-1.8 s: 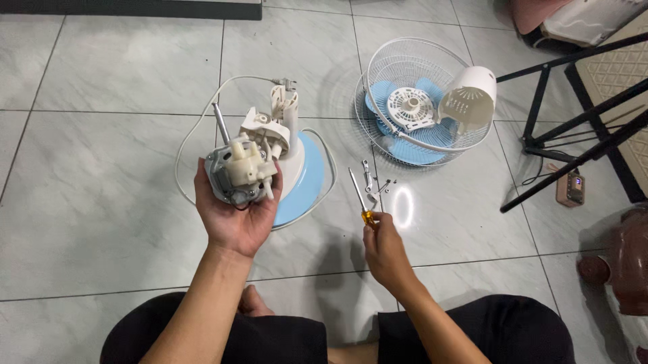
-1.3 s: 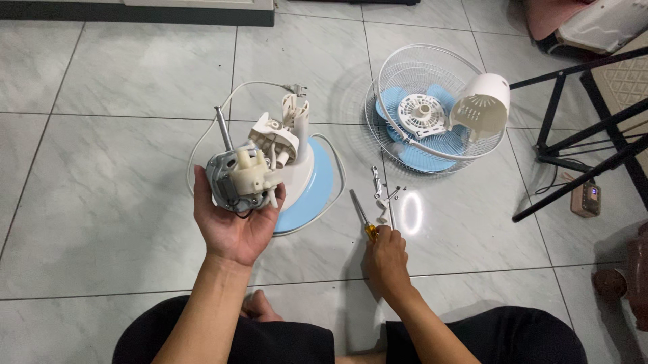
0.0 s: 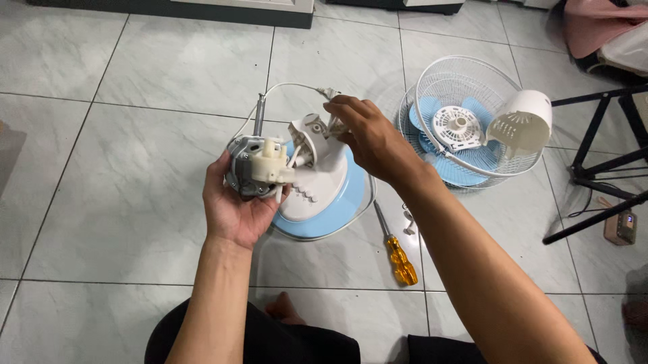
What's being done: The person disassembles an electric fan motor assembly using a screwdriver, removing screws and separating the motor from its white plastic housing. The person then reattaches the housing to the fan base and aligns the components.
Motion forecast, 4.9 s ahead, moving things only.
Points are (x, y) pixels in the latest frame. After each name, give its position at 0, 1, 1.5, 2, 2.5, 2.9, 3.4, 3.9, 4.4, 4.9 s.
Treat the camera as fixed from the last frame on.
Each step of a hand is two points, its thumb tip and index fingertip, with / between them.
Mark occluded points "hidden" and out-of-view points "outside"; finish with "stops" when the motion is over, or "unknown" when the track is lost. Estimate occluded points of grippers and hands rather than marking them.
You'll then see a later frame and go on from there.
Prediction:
metal fan motor with gearbox: (258, 167) (278, 175) (277, 165) (288, 165) (289, 164) (282, 160) (277, 154) (267, 141) (239, 121) (228, 143)
blue fan base with white column: (322, 182) (330, 189) (321, 193) (317, 203) (313, 203) (309, 201) (296, 198) (280, 192) (263, 187) (268, 188)
white plastic neck bracket: (308, 139) (307, 156) (304, 163) (304, 173) (305, 171) (307, 171) (301, 167) (284, 163) (249, 144) (263, 158)
small white plastic washer: hidden hidden hidden hidden hidden hidden hidden hidden (315, 179) (329, 182)
left hand: (221, 154)/(255, 144) (256, 158)/(275, 161) (263, 149)/(276, 154) (271, 147)/(276, 147) (275, 161)/(267, 148) (336, 240)/(271, 179) (323, 198)/(295, 160) (293, 197)/(280, 159) (258, 184)/(250, 151) (271, 193)/(259, 151)
right hand: (336, 135)/(324, 109) (338, 175)/(343, 153) (321, 189)/(338, 169) (306, 218)/(329, 194) (307, 222)/(326, 194) (314, 226)/(324, 197) (303, 225)/(312, 198) (315, 222)/(323, 196) (329, 201)/(333, 184) (329, 184)/(328, 182)

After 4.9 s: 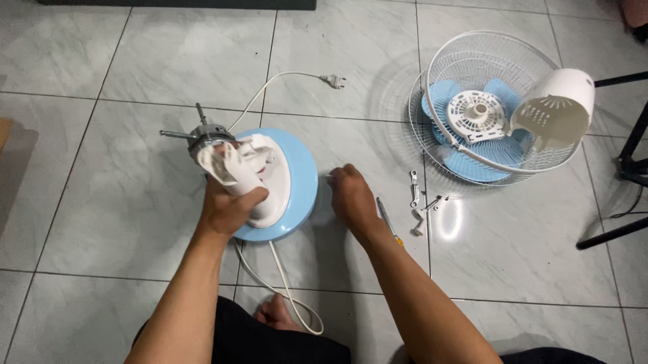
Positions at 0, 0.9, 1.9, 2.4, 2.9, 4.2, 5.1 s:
metal fan motor with gearbox: (211, 142) (254, 150) (254, 150) hidden hidden hidden hidden
blue fan base with white column: (261, 186) (314, 199) stops
white plastic neck bracket: (251, 156) (302, 159) (294, 153) (290, 146) (297, 146) stops
small white plastic washer: (330, 177) (321, 152) (339, 146) (369, 178) (365, 173) (316, 159) (320, 161)
left hand: (261, 192)/(248, 148) (300, 204)/(281, 156) (288, 142)/(303, 134) (284, 147)/(294, 125) (298, 163)/(301, 128) (298, 172)/(297, 132) (308, 182)/(307, 138)
right hand: (332, 179)/(331, 175) (318, 158)/(320, 156) (318, 168)/(322, 113) (355, 185)/(357, 156) (348, 183)/(352, 153) (312, 173)/(315, 154) (324, 186)/(315, 161)

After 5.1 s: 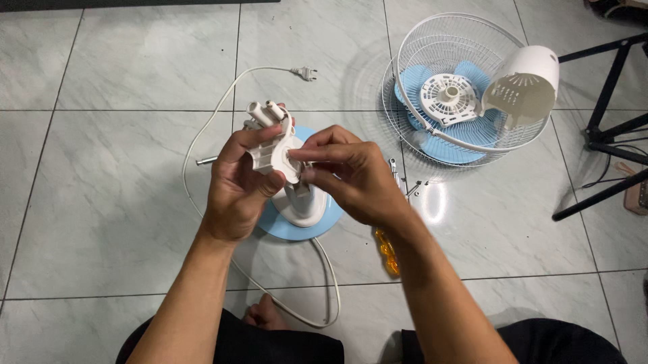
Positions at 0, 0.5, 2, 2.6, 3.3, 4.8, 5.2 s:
metal fan motor with gearbox: hidden (247, 139) hidden hidden hidden (285, 146) (285, 146)
blue fan base with white column: (299, 197) (299, 197) (299, 197) (299, 197) (301, 187) (318, 157) (318, 157)
white plastic neck bracket: (273, 143) (281, 141) (287, 137) (293, 145) (292, 149) (316, 104) (316, 104)
left hand: (283, 177)/(279, 132) (301, 183)/(293, 137) (312, 184)/(301, 134) (311, 190)/(308, 143) (312, 196)/(268, 133) (343, 216)/(340, 200) (376, 212)/(370, 197)
right hand: (302, 181)/(290, 155) (306, 194)/(300, 160) (305, 184)/(301, 154) (301, 192)/(299, 157) (287, 193)/(311, 146) (364, 207)/(362, 197) (411, 210)/(418, 202)

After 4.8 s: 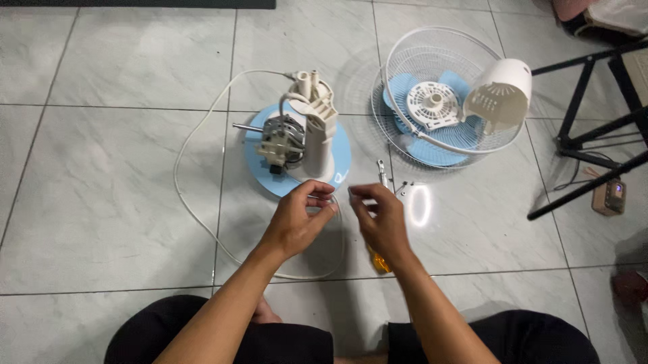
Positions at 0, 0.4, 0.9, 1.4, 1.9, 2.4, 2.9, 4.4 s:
long bolt with white knob: (400, 189) (400, 189) (397, 195) (363, 186) (332, 193) (325, 185) (274, 164) (293, 142)
small metal nut: (403, 193) (403, 193) (403, 193) (403, 193) (403, 193) (409, 192) (406, 193) (343, 136)
left hand: (336, 207)/(332, 193) (366, 205)/(360, 192) (373, 210)/(369, 198) (357, 191)/(360, 182) (331, 199)/(332, 193) (325, 197)/(324, 190) (286, 168)/(285, 161) (301, 148)/(284, 142)
right hand: (355, 201)/(353, 192) (398, 207)/(405, 200) (389, 201)/(393, 197) (360, 206)/(363, 200) (413, 195)/(413, 182) (408, 192)/(412, 192) (406, 192)/(412, 193) (344, 136)/(345, 132)

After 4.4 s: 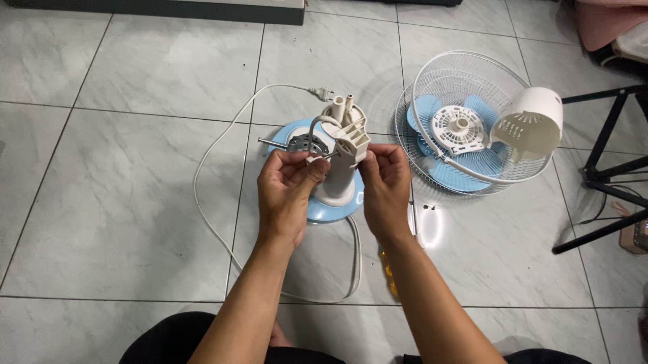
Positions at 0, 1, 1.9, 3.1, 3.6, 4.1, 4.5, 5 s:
long bolt with white knob: (320, 159) (328, 165) (324, 167) (326, 169) (325, 170) (318, 173) stops
small metal nut: (367, 154) (371, 159) (370, 163) (368, 168) (367, 170) (366, 171) stops
left hand: (325, 164)/(308, 156) (334, 172)/(326, 163) (329, 178)/(323, 170) (320, 173)/(312, 158) (334, 173)/(324, 165) (300, 171)/(304, 173) (332, 183)/(318, 166) (329, 179)/(320, 171)
right hand: (367, 153)/(367, 150) (369, 161)/(367, 158) (368, 165)/(365, 164) (365, 169)/(363, 168) (363, 171)/(362, 170) (365, 172)/(364, 170) (365, 174)/(365, 172) (363, 176)/(362, 176)

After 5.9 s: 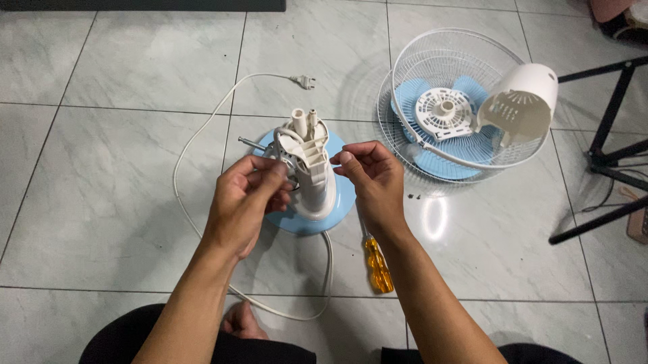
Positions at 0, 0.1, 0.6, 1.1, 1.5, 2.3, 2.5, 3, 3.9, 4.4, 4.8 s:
small metal nut: (341, 154) (340, 155) (339, 160) (343, 160) (353, 157) (380, 154) (377, 154) (375, 156) (374, 159) stops
left hand: (283, 169)/(284, 171) (289, 179)/(279, 166) (285, 170)/(285, 166) (288, 169)/(288, 173) (278, 160)/(284, 165) (279, 156)/(286, 162) (289, 167)/(289, 164) (295, 176)/(283, 164) (293, 176)/(286, 159) (287, 169)/(283, 159) (288, 170)/(284, 155)
right hand: (344, 156)/(343, 153) (343, 156)/(342, 151) (342, 160)/(341, 155) (345, 161)/(344, 156) (356, 161)/(354, 150) (389, 157)/(389, 150) (384, 157)/(386, 151) (381, 160)/(380, 147) (379, 163)/(376, 150) (377, 166)/(376, 152) (375, 167)/(373, 154)

